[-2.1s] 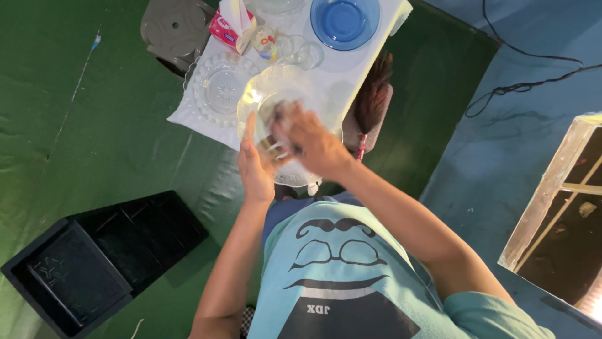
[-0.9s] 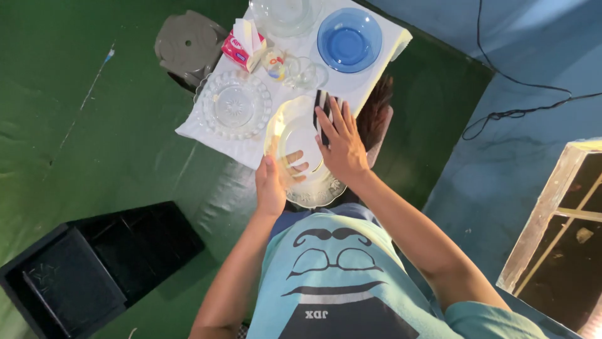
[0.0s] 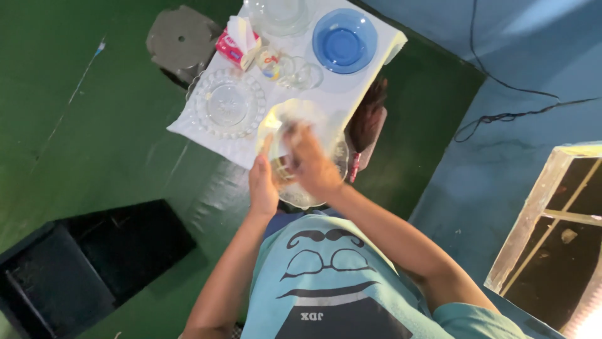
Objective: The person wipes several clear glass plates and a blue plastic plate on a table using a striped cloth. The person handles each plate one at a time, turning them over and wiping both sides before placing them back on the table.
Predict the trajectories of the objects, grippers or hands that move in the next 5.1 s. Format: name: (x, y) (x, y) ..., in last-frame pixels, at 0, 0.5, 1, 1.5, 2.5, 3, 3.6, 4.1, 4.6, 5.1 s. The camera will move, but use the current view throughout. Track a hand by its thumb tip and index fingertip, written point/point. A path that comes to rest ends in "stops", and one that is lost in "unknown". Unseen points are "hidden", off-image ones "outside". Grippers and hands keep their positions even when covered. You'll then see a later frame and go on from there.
smooth clear glass plate: (301, 153) (276, 130) (288, 138) (302, 151) (290, 157) (298, 145) (298, 143) (292, 141) stops
black and white striped cloth: (292, 141) (278, 182) (292, 138) (305, 109) (287, 175) (351, 173) (338, 172) (281, 173) (258, 195) (271, 237)
left hand: (260, 155)/(269, 138) (237, 149)/(248, 130) (249, 146)/(257, 126) (259, 155)/(270, 135) (249, 161)/(256, 150) (265, 146)/(272, 141) (270, 155)/(276, 158) (282, 187)/(280, 166) (262, 215)/(261, 202) (266, 244)/(269, 230)
right hand: (289, 160)/(286, 135) (280, 204)/(268, 182) (293, 159)/(284, 138) (297, 132)/(298, 104) (293, 195)/(280, 175) (351, 174)/(346, 162) (342, 166)/(339, 156) (292, 194)/(283, 171) (275, 199)/(267, 178) (283, 250)/(273, 230)

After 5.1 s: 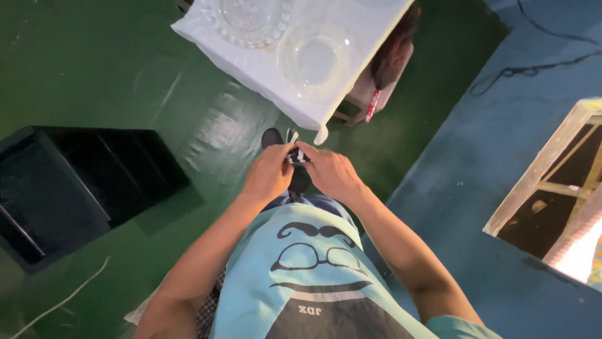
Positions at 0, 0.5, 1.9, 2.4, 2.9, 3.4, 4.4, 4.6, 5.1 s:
scalloped patterned glass plate: (247, 13) (247, 13) (247, 13) (247, 13) (248, 10) outside outside outside outside
black and white striped cloth: (295, 153) (272, 156) (155, 24) (259, 30) (267, 52) (234, 36) outside outside outside
left hand: (288, 161)/(294, 145) (251, 150)/(248, 140) (155, 68)/(168, 56) (193, 30)/(193, 11) (217, 2)/(217, 3) outside outside outside outside
right hand: (308, 165)/(298, 145) (290, 153)/(291, 145) (164, 31)/(159, 32) (253, 31)/(267, 21) (259, 53)/(280, 53) (239, 33)/(251, 44) outside outside outside

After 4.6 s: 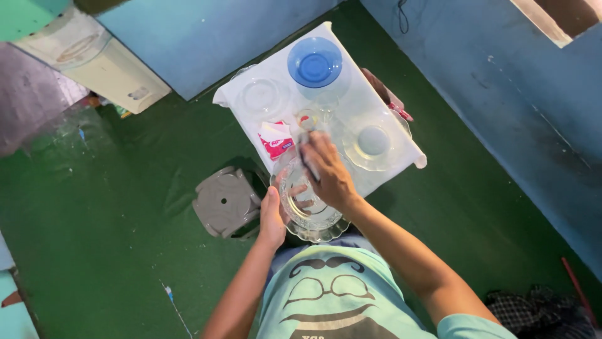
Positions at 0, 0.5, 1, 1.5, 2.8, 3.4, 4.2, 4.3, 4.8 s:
scalloped patterned glass plate: (313, 198) (306, 193) (309, 193) (299, 197) (309, 202) (273, 186) (299, 193) (303, 198) (283, 188)
black and white striped cloth: (309, 155) (291, 169) (275, 189) (280, 172) (301, 163) (275, 212) (278, 193) (282, 176) (296, 160)
left hand: (272, 186)/(285, 171) (268, 186)/(281, 174) (265, 191)/(279, 185) (259, 190)/(276, 179) (274, 187)/(286, 173) (241, 189)/(254, 175) (265, 188)/(273, 176) (268, 190)/(282, 179) (246, 187)/(264, 175)
right hand: (305, 168)/(301, 145) (289, 195)/(283, 159) (277, 210)/(264, 185) (282, 192)/(266, 173) (299, 174)/(299, 149) (281, 229)/(266, 208) (277, 213)/(265, 186) (284, 195)/(268, 173) (299, 175)/(286, 154)

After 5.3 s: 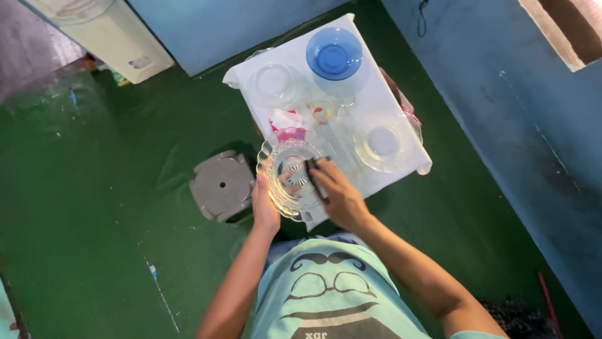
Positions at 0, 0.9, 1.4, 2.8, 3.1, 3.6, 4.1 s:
scalloped patterned glass plate: (296, 177) (300, 183) (318, 194) (296, 185) (300, 196) (280, 178) (294, 181)
black and white striped cloth: (317, 177) (300, 199) (297, 173) (311, 166) (283, 161) (284, 204) (302, 204)
left hand: (262, 174)/(275, 159) (265, 178)/(273, 166) (281, 179)/(293, 170) (260, 176)/(271, 159) (268, 184)/(282, 169) (240, 182)/(255, 167) (259, 170)/(261, 162)
right hand: (323, 197)/(311, 170) (294, 218)/(286, 192) (294, 189)/(285, 167) (307, 180)/(304, 155) (292, 173)/(275, 162) (283, 224)/(271, 202) (303, 218)/(295, 200)

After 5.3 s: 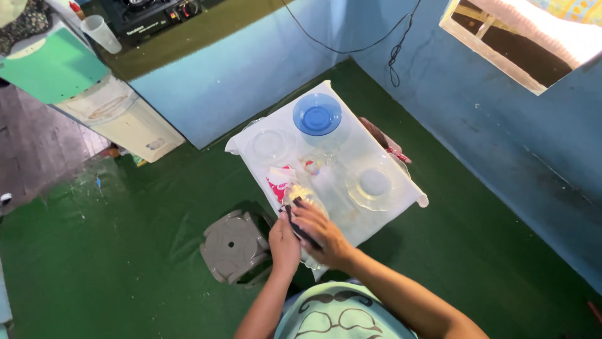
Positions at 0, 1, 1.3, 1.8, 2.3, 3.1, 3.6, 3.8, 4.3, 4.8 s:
scalloped patterned glass plate: (303, 221) (303, 231) (297, 233) (291, 224) (304, 237) (304, 234) (296, 217) (306, 229) (306, 212) (287, 218)
black and white striped cloth: (300, 224) (296, 212) (301, 202) (296, 219) (310, 194) (311, 192) (289, 225) (313, 186) (327, 214) (326, 196)
left hand: (280, 210)/(297, 220) (278, 216)/(298, 226) (281, 218)/(295, 223) (264, 216)/(284, 224) (281, 220)/(303, 227) (276, 220)/(299, 226) (257, 218)/(276, 222) (271, 217)/(294, 223) (316, 245)/(311, 234) (272, 272)/(224, 224)
right hand: (298, 243)/(292, 218) (289, 228)/(287, 207) (298, 213)/(293, 190) (296, 241)/(291, 215) (305, 199)/(305, 184) (307, 198)/(308, 184) (287, 252)/(282, 229) (306, 188)/(306, 178) (342, 185)/(315, 198) (323, 195)/(319, 190)

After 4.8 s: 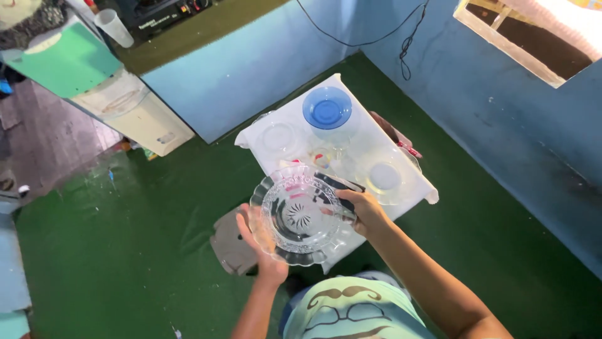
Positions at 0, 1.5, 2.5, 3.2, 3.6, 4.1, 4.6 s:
scalloped patterned glass plate: (298, 214) (302, 217) (334, 228) (356, 222) (330, 204) (313, 216) (314, 221)
black and white striped cloth: (337, 193) (305, 218) (333, 228) (369, 201) (348, 196) (328, 185) (305, 208)
left hand: (283, 267)/(237, 218) (274, 218)/(274, 197) (308, 231)/(302, 214) (326, 218)/(322, 205) (303, 195)/(302, 180) (284, 201)/(294, 185) (290, 206)/(305, 195)
right hand: (334, 192)/(330, 188) (311, 234)/(302, 218) (329, 237)/(321, 216) (365, 218)/(365, 196) (349, 210)/(347, 188) (320, 199)/(327, 174) (297, 224)/(295, 201)

